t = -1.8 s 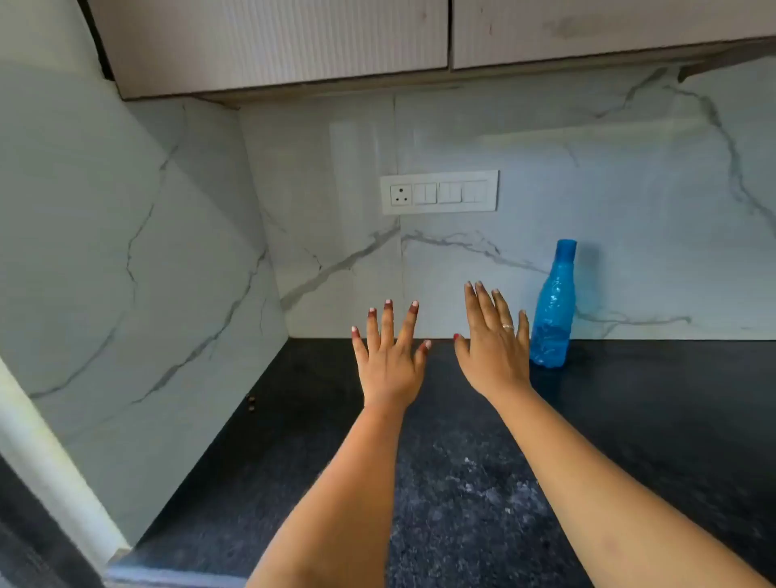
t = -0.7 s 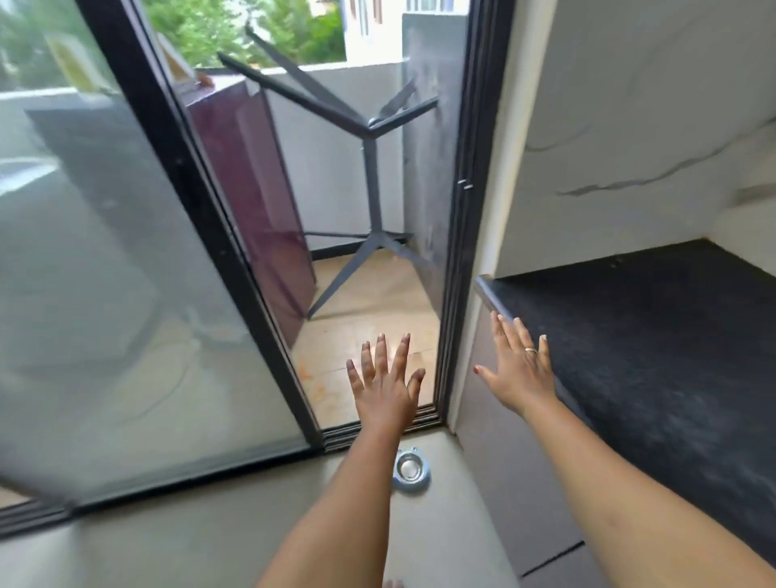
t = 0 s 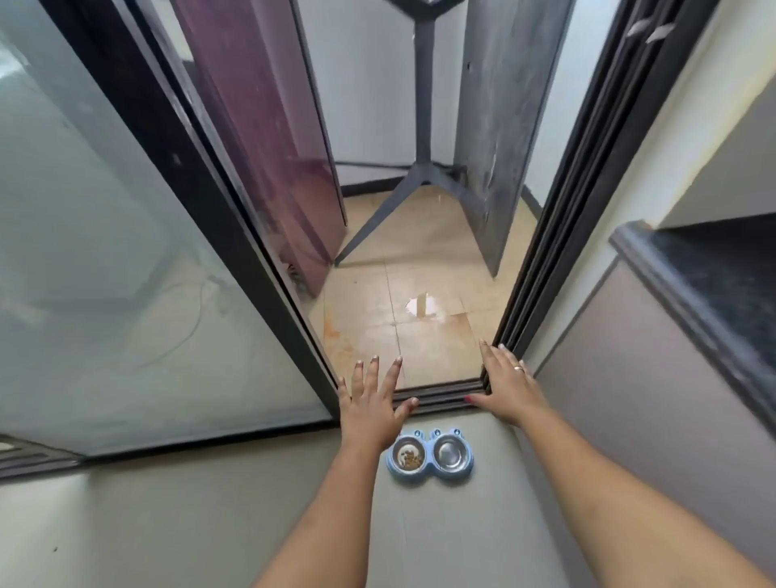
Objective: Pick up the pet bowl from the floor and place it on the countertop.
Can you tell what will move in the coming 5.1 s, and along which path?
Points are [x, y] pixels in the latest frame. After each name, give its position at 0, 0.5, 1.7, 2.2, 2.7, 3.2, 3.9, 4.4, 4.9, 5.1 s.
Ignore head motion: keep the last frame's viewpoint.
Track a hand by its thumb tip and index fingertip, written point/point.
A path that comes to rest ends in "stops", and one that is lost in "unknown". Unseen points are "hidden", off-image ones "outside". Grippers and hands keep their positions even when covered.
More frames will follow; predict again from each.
light blue double pet bowl: [430, 455] [429, 455] [445, 427] [496, 382] outside hidden hidden hidden hidden hidden
left hand: [413, 394]/[394, 353] [411, 479]/[391, 438] [423, 462]/[395, 421] [442, 423]/[410, 348] [597, 470]/[553, 301] outside outside outside unknown
right hand: [467, 394]/[486, 335] [470, 445]/[474, 441] [494, 426]/[493, 410] [582, 402]/[580, 387] outside unknown

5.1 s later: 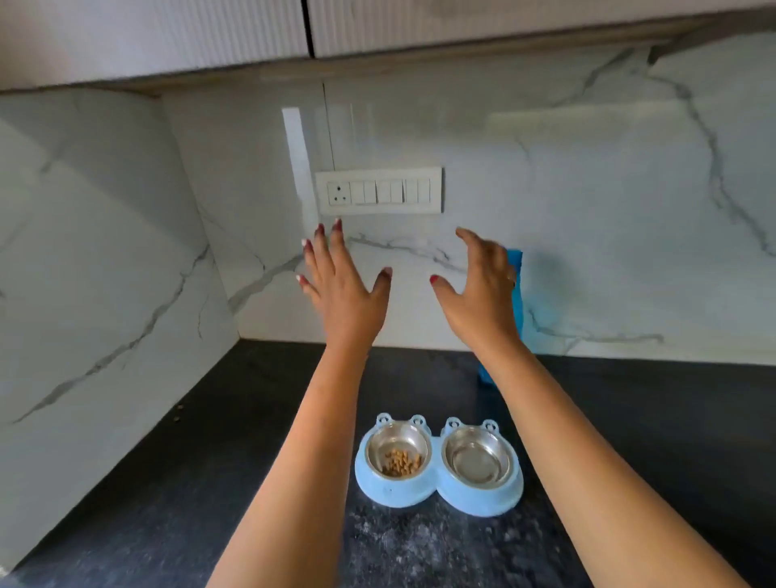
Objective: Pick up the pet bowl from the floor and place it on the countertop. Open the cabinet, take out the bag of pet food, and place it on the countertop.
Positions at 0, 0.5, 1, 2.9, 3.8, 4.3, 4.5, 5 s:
left hand: [383, 257]/[329, 212] [344, 67]/outside [331, 80]/outside unknown
right hand: [433, 266]/[458, 220] [384, 67]/outside [396, 58]/outside unknown

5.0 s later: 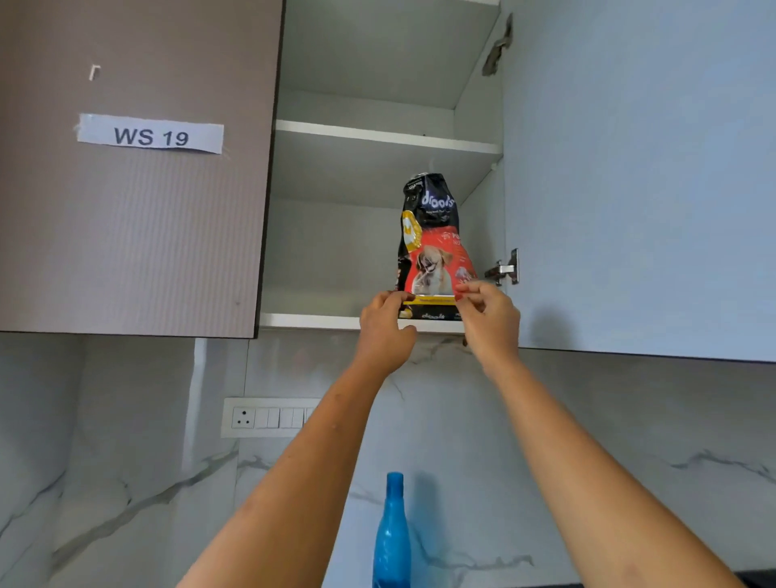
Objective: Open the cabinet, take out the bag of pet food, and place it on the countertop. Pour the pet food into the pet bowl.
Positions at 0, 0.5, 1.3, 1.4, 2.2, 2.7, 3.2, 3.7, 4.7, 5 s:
red and black pet food bag: [434, 249] [433, 250] [431, 248] [434, 247] [421, 265] [243, 580] outside outside outside outside
left hand: [405, 327]/[406, 297] [410, 292]/[392, 274] [420, 293]/[395, 279] [421, 295]/[396, 276] [401, 307]/[377, 270] [163, 529]/[253, 498] outside outside outside outside
right hand: [460, 295]/[456, 288] [435, 277]/[467, 259] [432, 256]/[446, 257] [436, 255]/[448, 257] [438, 273]/[440, 294] [304, 523]/[293, 564] outside outside outside outside

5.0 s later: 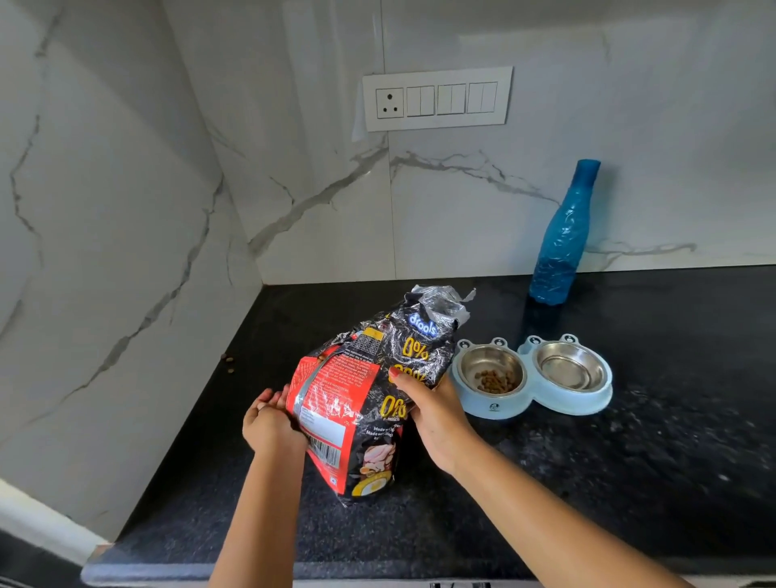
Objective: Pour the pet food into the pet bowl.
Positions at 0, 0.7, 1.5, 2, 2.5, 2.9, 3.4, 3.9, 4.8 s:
red and black pet food bag: [371, 388] [378, 381] [382, 378] [366, 418] [373, 419] [404, 425] [407, 422] [411, 426] [410, 430]
left hand: [267, 405]/[275, 392] [348, 344]/[323, 345] [348, 332]/[339, 354] [375, 343]/[346, 366] [379, 365]/[353, 362] [402, 366]/[383, 366] [456, 348]/[408, 355] [456, 357]/[427, 373] [455, 373]/[439, 379]
right hand: [389, 378]/[399, 354] [404, 345]/[407, 341] [385, 406]/[391, 393] [377, 429]/[372, 426] [401, 403]/[397, 393] [423, 412]/[419, 399] [450, 402]/[436, 395] [454, 386]/[449, 382] [462, 372]/[452, 385]

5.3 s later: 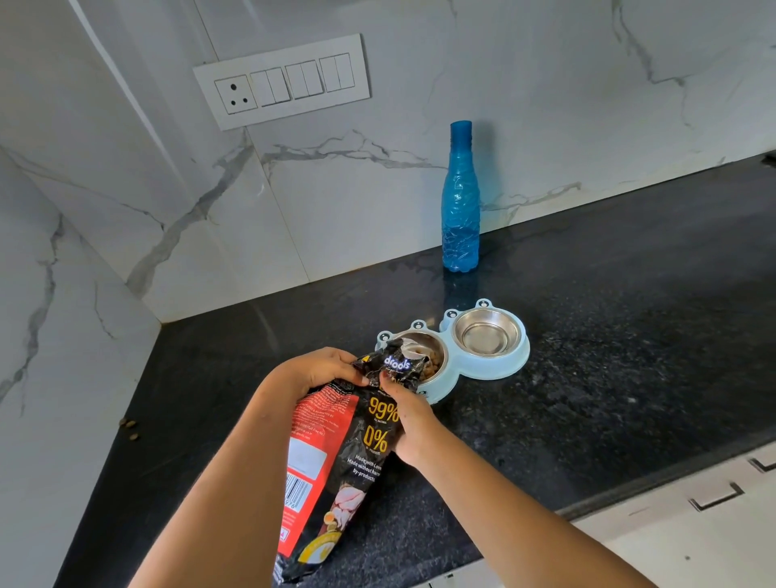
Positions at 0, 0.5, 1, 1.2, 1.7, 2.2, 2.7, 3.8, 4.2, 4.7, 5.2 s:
red and black pet food bag: [339, 449] [336, 446] [337, 448] [341, 447] [342, 447] [341, 444] [356, 440] [365, 425] [368, 423] [367, 426] [360, 430]
left hand: [370, 385]/[370, 384] [380, 372]/[365, 386] [383, 370]/[366, 387] [380, 368]/[365, 384] [380, 378]/[363, 386] [378, 380]/[362, 385] [390, 373]/[375, 380] [432, 348]/[414, 366] [429, 342]/[422, 356] [421, 353]/[411, 365] [400, 365]/[394, 366]
right hand: [372, 377]/[372, 384] [357, 428]/[365, 414] [357, 438]/[360, 422] [360, 427]/[360, 415] [379, 408]/[371, 407] [372, 394]/[377, 388] [399, 373]/[383, 382] [409, 366]/[393, 374] [412, 366]/[395, 372] [404, 360]/[393, 369] [386, 370]/[383, 376]

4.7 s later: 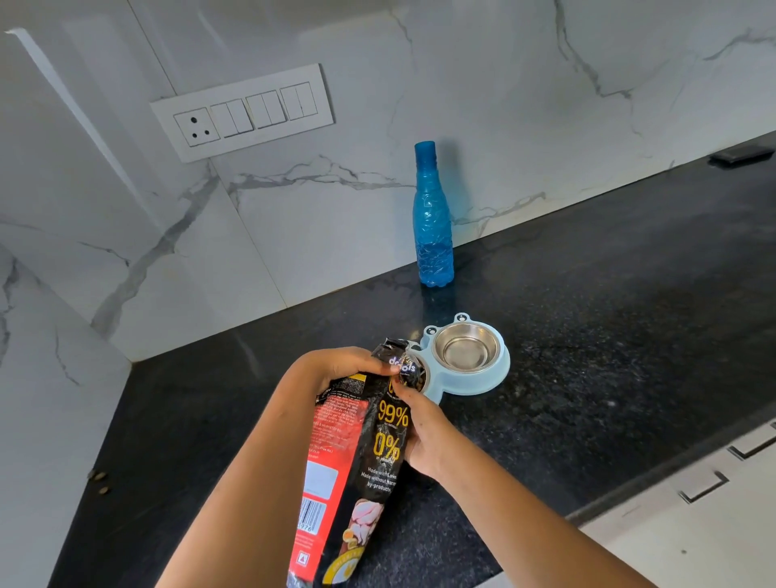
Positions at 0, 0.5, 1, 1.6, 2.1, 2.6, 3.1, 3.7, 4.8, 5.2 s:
red and black pet food bag: [352, 456] [345, 460] [349, 458] [351, 459] [347, 459] [342, 465] [340, 469] [341, 469] [340, 474] [344, 475]
left hand: [402, 375]/[393, 387] [382, 389]/[376, 390] [380, 374]/[371, 386] [382, 359]/[378, 381] [379, 365]/[367, 385] [374, 364]/[361, 383] [368, 368]/[354, 385] [372, 377]/[356, 387] [371, 378]/[360, 389] [373, 386]/[372, 379]
right hand: [385, 384]/[375, 393] [367, 396]/[365, 401] [372, 389]/[368, 406] [387, 372]/[372, 398] [357, 413]/[364, 404] [327, 474]/[339, 440] [364, 429]/[351, 438] [372, 430]/[369, 425] [381, 389]/[376, 401] [393, 394]/[385, 395]

